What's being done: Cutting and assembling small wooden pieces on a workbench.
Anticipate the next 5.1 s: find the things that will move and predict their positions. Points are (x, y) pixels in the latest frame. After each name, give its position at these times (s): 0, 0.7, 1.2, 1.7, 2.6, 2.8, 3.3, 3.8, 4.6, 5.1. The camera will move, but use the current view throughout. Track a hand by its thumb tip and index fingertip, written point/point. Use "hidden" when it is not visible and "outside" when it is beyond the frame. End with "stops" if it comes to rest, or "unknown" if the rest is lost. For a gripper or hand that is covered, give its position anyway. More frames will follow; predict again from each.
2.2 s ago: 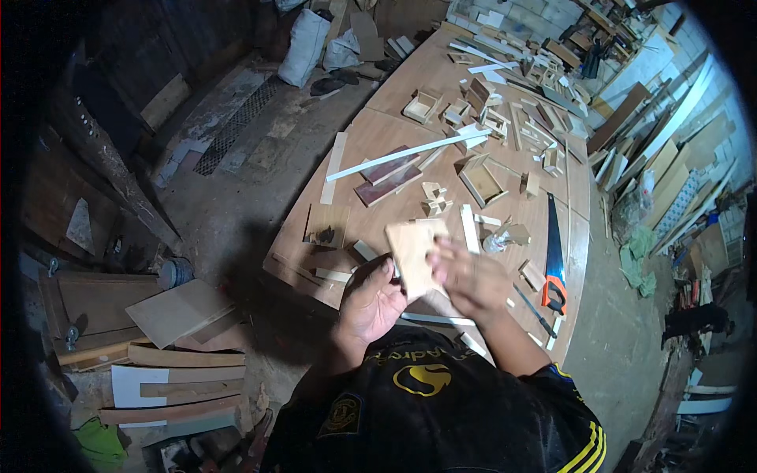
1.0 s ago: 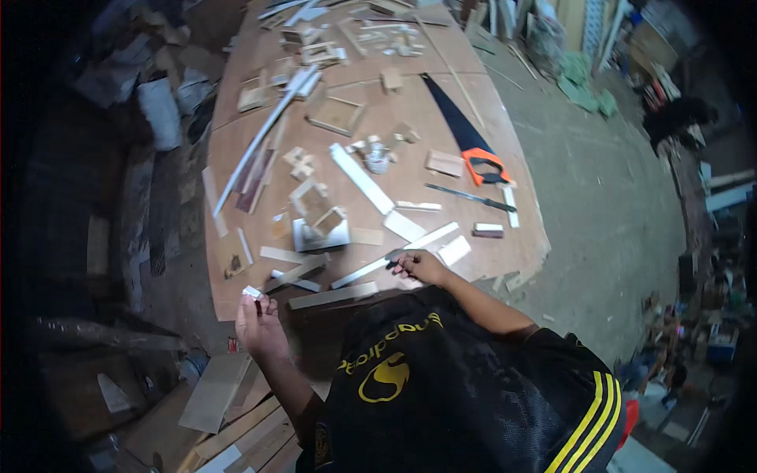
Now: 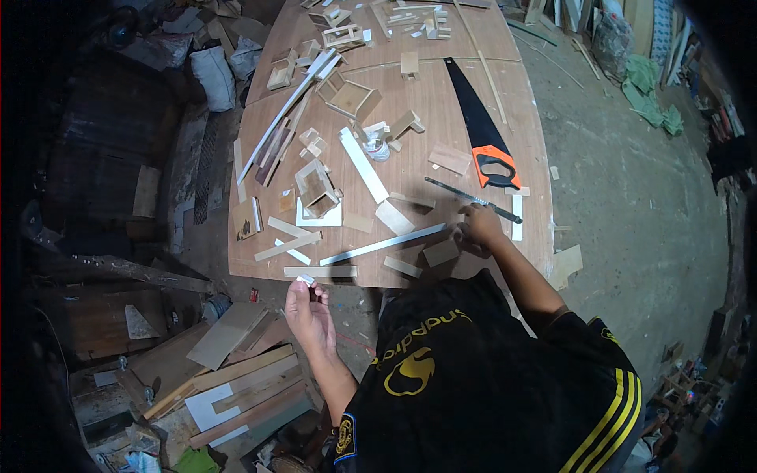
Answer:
tiny white wood piece: (305, 280) (316, 298) (316, 262) (343, 268) (343, 276) (342, 275) (340, 274) (337, 274) (334, 279) (333, 280)
white-faced wooden block: (413, 202) (400, 184) (389, 230) (388, 261) (388, 266) (387, 266) (386, 269) (382, 270) (377, 278) (375, 281)
left hand: (297, 284)/(304, 279) (312, 301)/(314, 295) (307, 267)/(306, 257) (338, 276)/(335, 263) (342, 282)/(338, 270) (343, 283)/(337, 270) (342, 286)/(335, 270) (339, 287)/(331, 270) (335, 294)/(328, 273) (334, 294)/(326, 277)
right hand: (461, 227)/(462, 212) (419, 191)/(412, 188) (407, 235)/(404, 237) (407, 264)/(387, 241) (405, 271)/(392, 249) (406, 272)/(391, 252) (406, 274)/(386, 256) (407, 277)/(383, 258) (403, 284)/(380, 264) (399, 290)/(381, 266)

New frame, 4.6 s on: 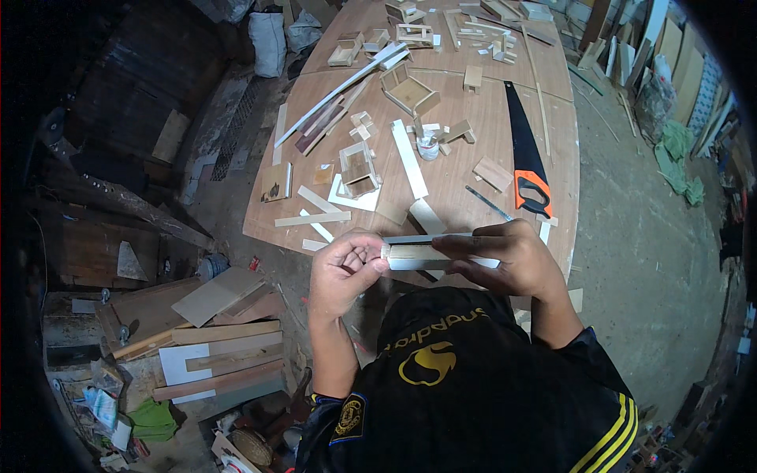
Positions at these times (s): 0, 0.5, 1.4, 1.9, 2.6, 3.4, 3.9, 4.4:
tiny white wood piece: (386, 251) (384, 252) (390, 249) (403, 205) (388, 225) (389, 227) (387, 222) hidden
white-faced wooden block: (436, 257) (435, 259) (440, 253) (434, 226) (425, 241) (426, 243) (424, 238) (471, 205)
left hand: (383, 266)/(380, 243) (381, 266)/(378, 247) (390, 262)/(384, 250) (325, 227)/(351, 218) (382, 230)/(380, 215) (381, 230)/(383, 221) (376, 226)/(378, 215) (322, 250)/(334, 239)
right hand: (458, 270)/(442, 245) (454, 273)/(442, 247) (457, 258)/(447, 240) (451, 237)/(439, 227) (442, 251)/(434, 236) (443, 251)/(430, 231) (442, 246)/(430, 230) (469, 222)/(474, 212)

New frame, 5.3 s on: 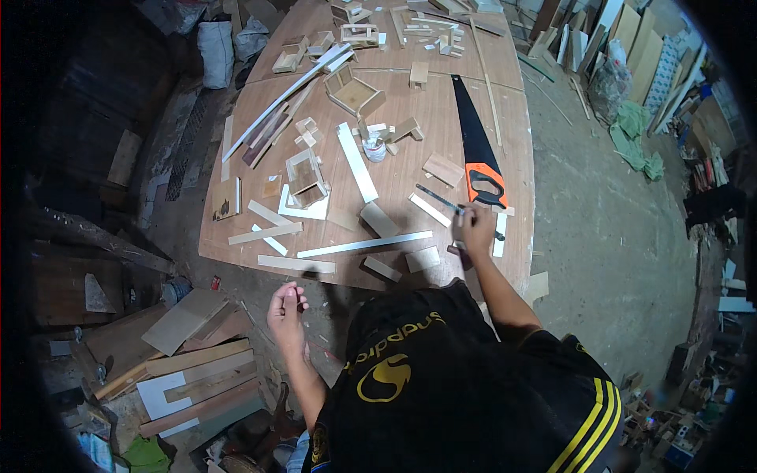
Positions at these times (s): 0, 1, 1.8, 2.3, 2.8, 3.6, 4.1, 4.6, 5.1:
left hand: (289, 289)/(294, 283) (322, 299)/(330, 307) (335, 274)/(338, 278) (320, 283)/(321, 281) (315, 295)/(320, 298) (334, 288)/(336, 292) (337, 292)/(334, 298) (329, 289)/(326, 292) (322, 292)/(323, 296)
right hand: (466, 210)/(469, 204) (494, 274)/(497, 266) (515, 260)/(529, 255) (510, 259)/(524, 254) (512, 260)/(527, 256) (520, 258)/(535, 255) (515, 260)/(529, 256) stops

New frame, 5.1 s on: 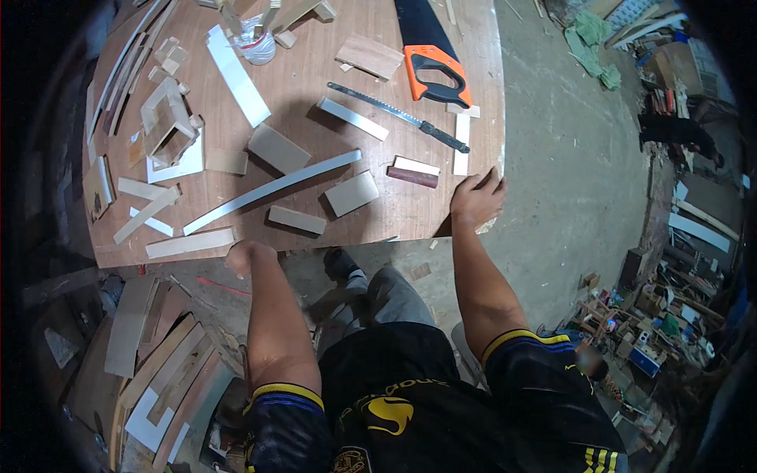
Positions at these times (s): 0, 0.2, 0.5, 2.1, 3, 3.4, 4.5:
left hand: (238, 251)/(242, 253) (247, 238)/(248, 242) (249, 244)/(246, 253) (267, 230)/(271, 234) (257, 238)/(259, 238) (268, 251)/(262, 257) (278, 250)/(268, 256)
right hand: (479, 177)/(497, 170) (485, 178)/(502, 171) (482, 177)/(501, 170) (502, 179)/(520, 176) (494, 180)/(512, 174) (481, 175)/(499, 168) (484, 183)/(503, 178)

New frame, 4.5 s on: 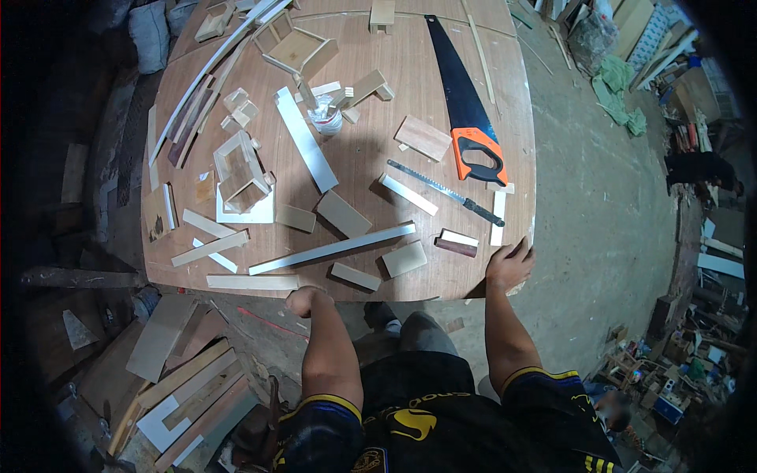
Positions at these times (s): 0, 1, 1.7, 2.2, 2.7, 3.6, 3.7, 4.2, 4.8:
white-faced wooden block: (408, 195) (408, 195) (408, 195) (408, 195) (408, 195) (408, 195) (408, 195) (393, 190) (367, 169)
long white-edged wooden strip: (332, 248) (332, 248) (332, 248) (325, 251) (326, 266) (290, 267) (289, 268) (277, 290) (277, 291)
thin black-handled saw blade: (447, 193) (447, 193) (447, 193) (442, 192) (432, 184) (361, 197) (326, 179) (314, 172) (314, 172)
left hand: (321, 298)/(310, 303) (296, 296)/(295, 301) (287, 298)/(276, 295) (346, 255)/(340, 232) (331, 258)/(330, 241) (298, 288)/(284, 277) (294, 293)/(282, 281) (286, 316)/(277, 306) (287, 317)/(278, 305)
right hand: (511, 246)/(528, 240) (506, 245)/(523, 237) (504, 243)/(521, 235) (490, 209)/(492, 195) (466, 208)/(466, 195) (391, 217)/(392, 201) (363, 210)/(361, 191) (411, 205)/(411, 188) (382, 189)/(387, 169)

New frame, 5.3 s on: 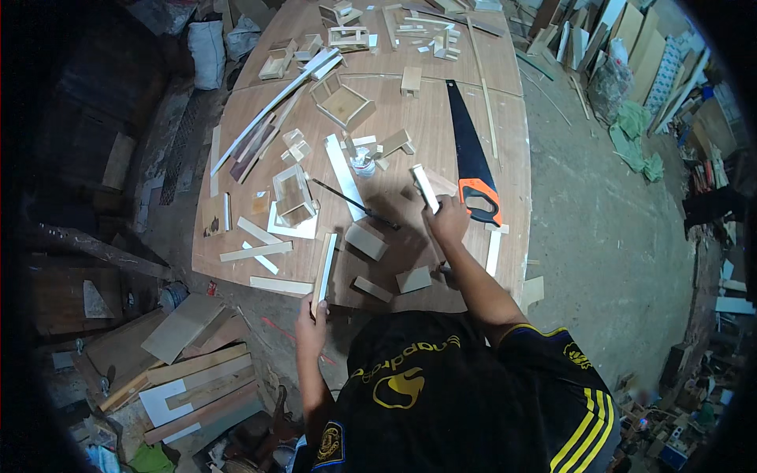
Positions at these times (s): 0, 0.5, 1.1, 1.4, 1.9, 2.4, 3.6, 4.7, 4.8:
long white-edged wooden strip: (323, 273) (327, 268) (336, 262) (339, 260) (336, 261) (340, 259) (335, 260) (345, 257) (346, 257)
left hand: (323, 302)/(317, 296) (326, 296)/(321, 291) (334, 289)/(331, 283) (334, 287)/(332, 284) (330, 290)/(328, 285) (335, 285)/(332, 282) (332, 283)/(331, 282) (341, 280)/(339, 276) (341, 279)/(338, 276)
right hand: (431, 208)/(439, 201) (459, 196)/(464, 192) (482, 261)/(498, 253) (481, 255)/(500, 251) (484, 257)/(497, 255) (491, 237)/(503, 232) (492, 222)/(499, 200) (491, 270)/(483, 217) (490, 270)/(484, 217)

